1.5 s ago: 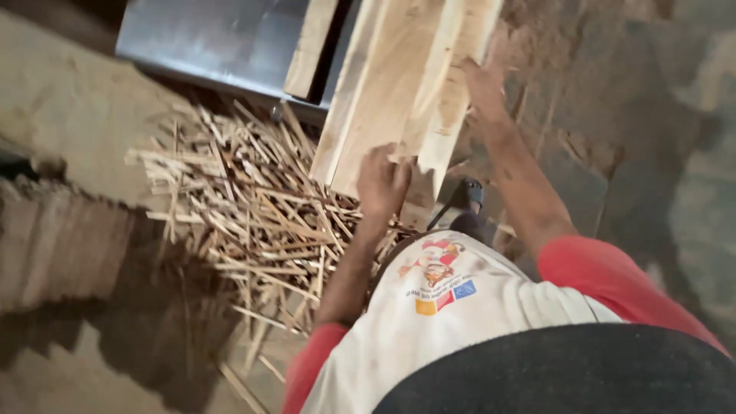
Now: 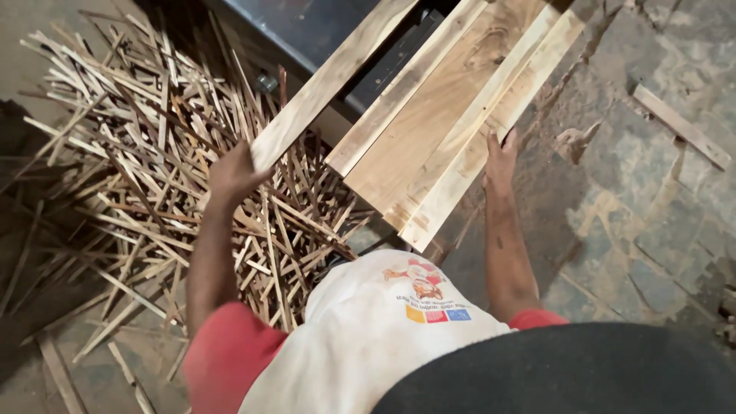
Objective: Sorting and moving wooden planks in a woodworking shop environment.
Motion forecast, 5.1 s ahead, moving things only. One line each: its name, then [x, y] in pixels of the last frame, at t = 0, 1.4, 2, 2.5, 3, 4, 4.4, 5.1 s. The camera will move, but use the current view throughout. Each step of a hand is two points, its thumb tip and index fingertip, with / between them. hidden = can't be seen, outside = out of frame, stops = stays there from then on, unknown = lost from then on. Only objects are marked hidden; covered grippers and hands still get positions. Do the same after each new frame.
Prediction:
pale narrow wooden plank: [333, 78] [615, 131] hidden hidden hidden hidden hidden hidden
pale plank with brown stain: hidden hidden outside outside outside [339, 52] [343, 79] [266, 200]
left hand: [276, 174]/[254, 162] [442, 214]/[432, 179] [440, 201]/[421, 177] [438, 187]/[430, 163] [416, 156]/[406, 137] [331, 76]/[304, 62] [328, 122]/[295, 113] [286, 278]/[256, 284]
right hand: [492, 131]/[507, 122] [588, 143]/[597, 113] unknown

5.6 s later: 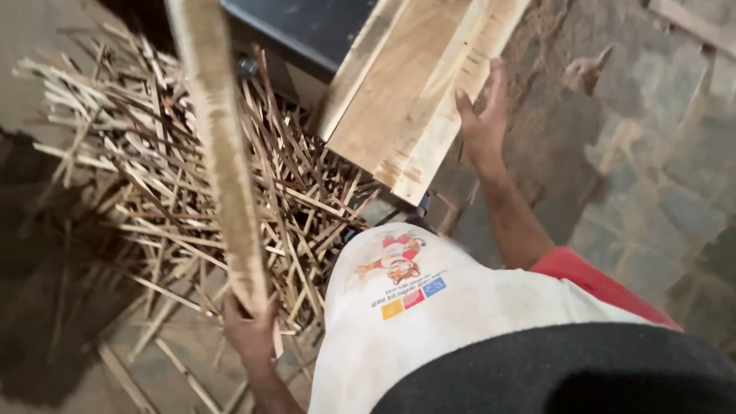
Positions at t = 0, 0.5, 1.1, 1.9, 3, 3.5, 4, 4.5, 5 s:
pale plank with brown stain: [219, 132] [455, 62] [486, 48] [476, 65] [471, 60] stops
narrow grained wooden plank: hidden hidden hidden outside outside [289, 20] [287, 46] [288, 112] [345, 101]
left hand: [276, 295]/[237, 281] [369, 186]/[331, 143] [414, 146]/[385, 133] [414, 135]/[405, 102] [314, 23]/[296, 6] [281, 80]/[248, 63] [263, 130]/[241, 124] [258, 243]/[239, 228] [292, 267]/[264, 243]
right hand: [458, 92]/[494, 59] [471, 94]/[507, 83] [460, 106]/[481, 93] [462, 99]/[489, 90] [477, 98]/[492, 82] [481, 92]/[493, 83] [489, 94]/[504, 84] [485, 97]/[506, 89] [481, 96]/[503, 82]

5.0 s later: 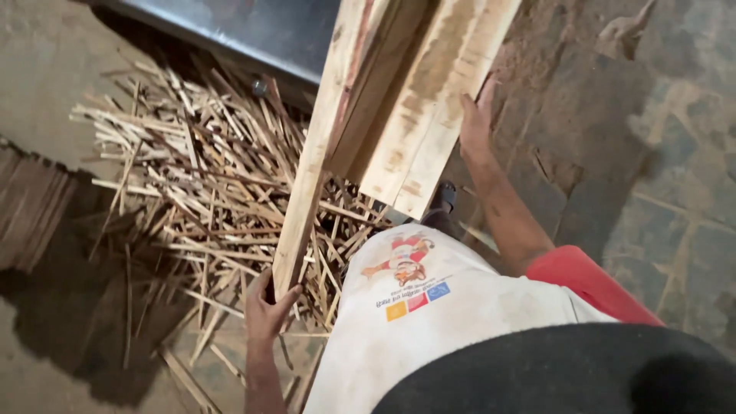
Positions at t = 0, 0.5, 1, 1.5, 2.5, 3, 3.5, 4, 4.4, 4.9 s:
narrow grained wooden plank: [324, 127] [393, 66] [416, 50] [407, 64] [411, 46] stops
pale grained wooden plank: hidden hidden outside outside [287, 41] [281, 66] [251, 114] [252, 162] [320, 102] [357, 68]
left hand: [301, 288]/[276, 266] [343, 192]/[306, 166] [383, 159]/[354, 145] [370, 140]/[362, 132] [296, 81]/[264, 64] [280, 146]/[259, 141] [251, 207]/[229, 200] [286, 302]/[259, 291] [306, 253]/[272, 236] [322, 210]/[296, 214]
right hand: [466, 92]/[489, 72] [470, 94]/[497, 75] [475, 93]/[502, 76] [472, 92]/[497, 71] [488, 83]/[509, 63] [491, 87]/[506, 61] [499, 88]/[514, 70] [483, 84]/[501, 62] [478, 84]/[497, 62] [482, 76]/[500, 55]

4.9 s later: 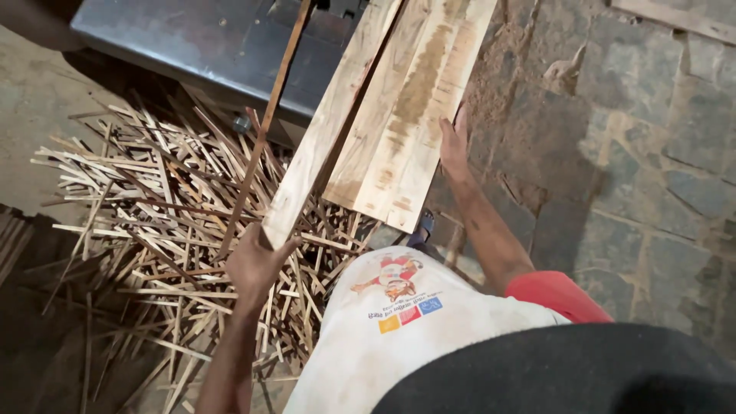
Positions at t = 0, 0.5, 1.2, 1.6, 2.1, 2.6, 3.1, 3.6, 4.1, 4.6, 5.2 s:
pale grained wooden plank: [333, 109] [346, 74] [340, 87] [345, 89] [346, 89] [350, 83] [351, 76] stops
smooth tan wooden plank: hidden [241, 71] [241, 71] [241, 71] [241, 71] [241, 71] [209, 144] [234, 135] [375, 81] [451, 95] [458, 93]
left hand: [299, 242]/[271, 248] [331, 166]/[301, 166] [337, 158]/[306, 159] [339, 162]/[310, 163] [342, 153]/[321, 151] [339, 105]/[332, 99] [258, 161]/[219, 143] [250, 289]/[217, 271] [317, 245]/[270, 199] [345, 217]/[335, 195] [387, 204]/[374, 182]
right hand: [444, 116]/[458, 99] [444, 116]/[460, 100] [447, 114]/[465, 102] [448, 114]/[467, 104] [449, 113]/[469, 103] [447, 115]/[463, 100] [447, 116]/[455, 101] [468, 115]/[500, 94] [344, 141]/[358, 109] [450, 67]/[456, 49] [460, 63]/[465, 48]

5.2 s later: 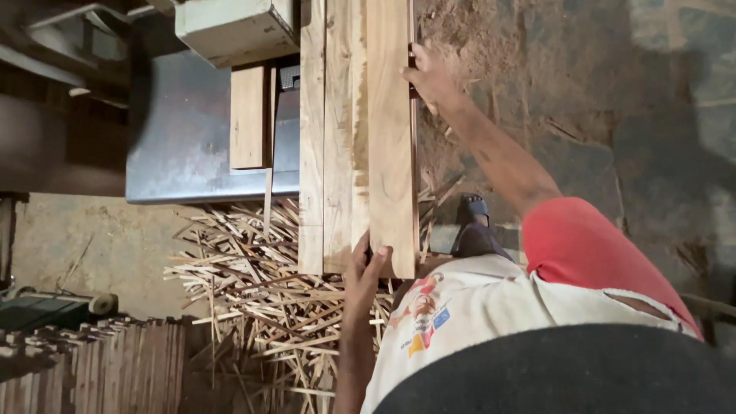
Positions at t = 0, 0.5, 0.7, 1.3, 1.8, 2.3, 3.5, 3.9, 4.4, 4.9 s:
smooth tan wooden plank: [391, 127] [383, 134] [384, 140] [376, 147] [369, 129] stops
wide plank with reddish edge: [250, 115] [250, 115] [250, 115] [250, 115] [206, 264] [223, 226] [297, 205] [302, 149] [309, 149] [313, 149]
left hand: [385, 249]/[371, 227] [405, 244]/[362, 220] [402, 231]/[364, 213] [400, 229]/[360, 199] [245, 216]/[214, 220] [242, 240]/[252, 257] [305, 283]/[321, 288] [295, 190]/[305, 201] [306, 181]/[304, 209] [300, 177]/[302, 207]
right hand: [402, 69]/[402, 49] [393, 74]/[405, 45] [384, 81]/[404, 45] [396, 82]/[422, 56] [399, 106]/[402, 87] [442, 120]/[451, 99] [325, 237]/[333, 216] [322, 183]/[334, 167] [378, 141]/[405, 103] [380, 140]/[396, 111]

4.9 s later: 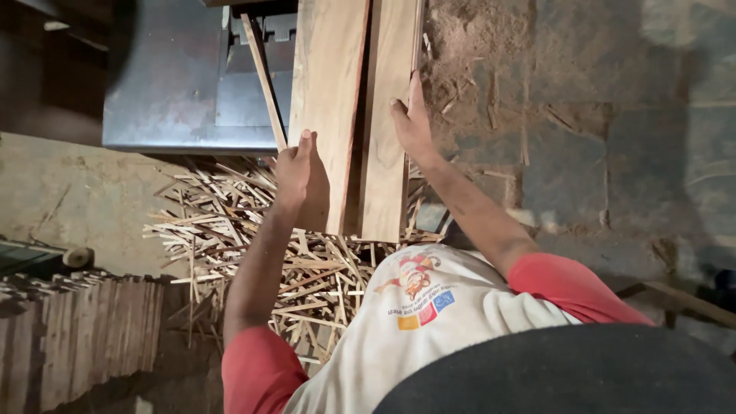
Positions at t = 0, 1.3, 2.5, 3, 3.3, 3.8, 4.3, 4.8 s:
wide plank with reddish edge: [328, 98] [331, 134] [355, 91] stops
wide tan wooden plank: hidden hidden [235, 134] [258, 149] [259, 190] [290, 238] [230, 216] [297, 155]
left hand: [306, 133]/[305, 165] [337, 139]/[298, 119] [260, 169]/[213, 166] [234, 201]/[245, 224] [239, 259]/[258, 284] [310, 345]/[330, 355] [322, 357]/[336, 347] [299, 311]/[308, 323]
right hand: [393, 100]/[414, 70] [395, 90]/[415, 58] [421, 82]/[442, 60] [435, 93]/[445, 65] [437, 109]/[475, 67] [340, 286]/[327, 263] [298, 306]/[298, 256] [319, 187]/[313, 168]

